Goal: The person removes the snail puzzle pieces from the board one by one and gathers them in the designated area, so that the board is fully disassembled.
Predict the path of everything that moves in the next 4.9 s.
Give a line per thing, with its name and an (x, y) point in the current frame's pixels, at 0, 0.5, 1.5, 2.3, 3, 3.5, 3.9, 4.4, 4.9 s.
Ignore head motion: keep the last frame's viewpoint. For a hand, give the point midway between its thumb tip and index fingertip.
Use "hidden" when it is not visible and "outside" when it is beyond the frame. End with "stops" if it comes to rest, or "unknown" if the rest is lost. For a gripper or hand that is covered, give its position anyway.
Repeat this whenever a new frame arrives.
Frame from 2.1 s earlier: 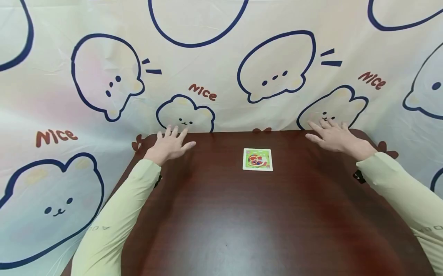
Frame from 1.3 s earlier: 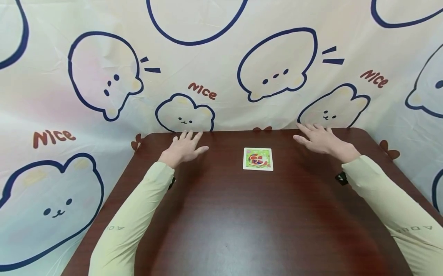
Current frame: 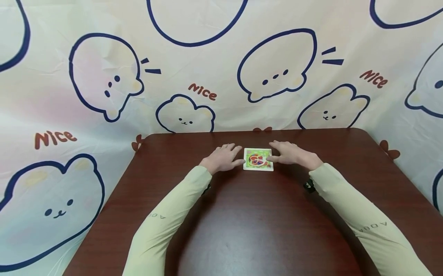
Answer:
snail puzzle board: (258, 159) (258, 160) (259, 166) stops
left hand: (238, 154) (241, 156) (244, 166) stops
right hand: (263, 150) (259, 156) (259, 167) (253, 161) (246, 161) stops

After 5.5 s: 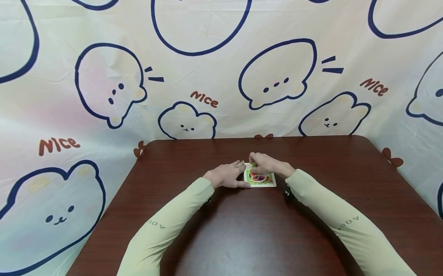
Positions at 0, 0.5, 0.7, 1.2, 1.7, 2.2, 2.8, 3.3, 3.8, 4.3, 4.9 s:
green and pink puzzle piece: (253, 166) (253, 165) (253, 165) (253, 165) (256, 163) (267, 162) (278, 163) (287, 167) (292, 168) stops
right hand: (246, 168) (246, 166) (247, 165) (247, 164) (251, 161) (262, 159) (275, 160) (282, 164) (288, 166) (287, 167) (280, 162)

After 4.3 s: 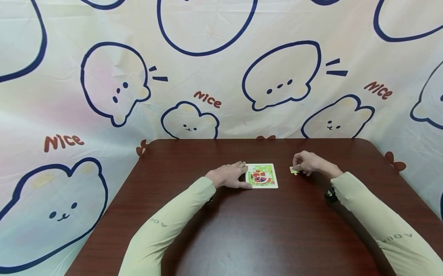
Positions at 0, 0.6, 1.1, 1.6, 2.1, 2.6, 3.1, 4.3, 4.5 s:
right hand: (289, 168) (283, 163) (272, 162) (261, 165) (257, 166) stops

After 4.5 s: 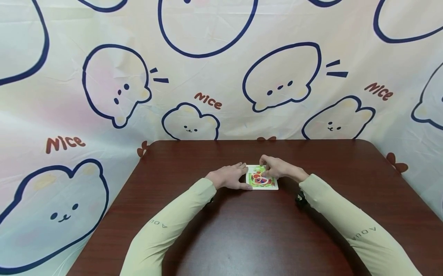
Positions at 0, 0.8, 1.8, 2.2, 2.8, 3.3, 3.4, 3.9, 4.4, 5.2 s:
green puzzle edge piece: (261, 169) (261, 169) (260, 169) (262, 165) (275, 160) (285, 160) (287, 161) (296, 164) (305, 168) (308, 171)
right hand: (256, 170) (257, 170) (256, 169) (259, 167) (272, 160) (282, 160) (284, 160) (293, 163) (301, 167) (303, 170)

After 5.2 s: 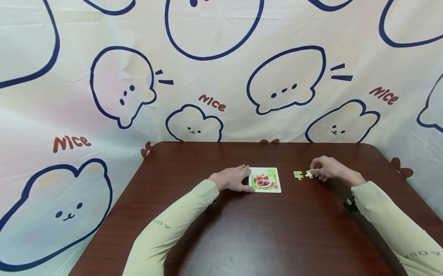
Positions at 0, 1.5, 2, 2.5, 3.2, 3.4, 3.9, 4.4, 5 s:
right hand: (307, 173) (298, 157) (285, 161) (274, 167) (268, 173) (268, 174) (267, 175) (267, 174) (268, 171)

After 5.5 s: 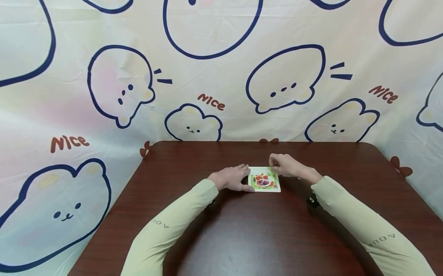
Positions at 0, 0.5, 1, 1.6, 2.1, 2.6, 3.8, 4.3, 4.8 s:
green puzzle corner piece: (272, 169) (277, 166) (292, 163) (306, 165) (320, 170) (326, 174) stops
right hand: (267, 168) (272, 164) (287, 160) (303, 162) (316, 166) (321, 170) (319, 167) (300, 163) (284, 163)

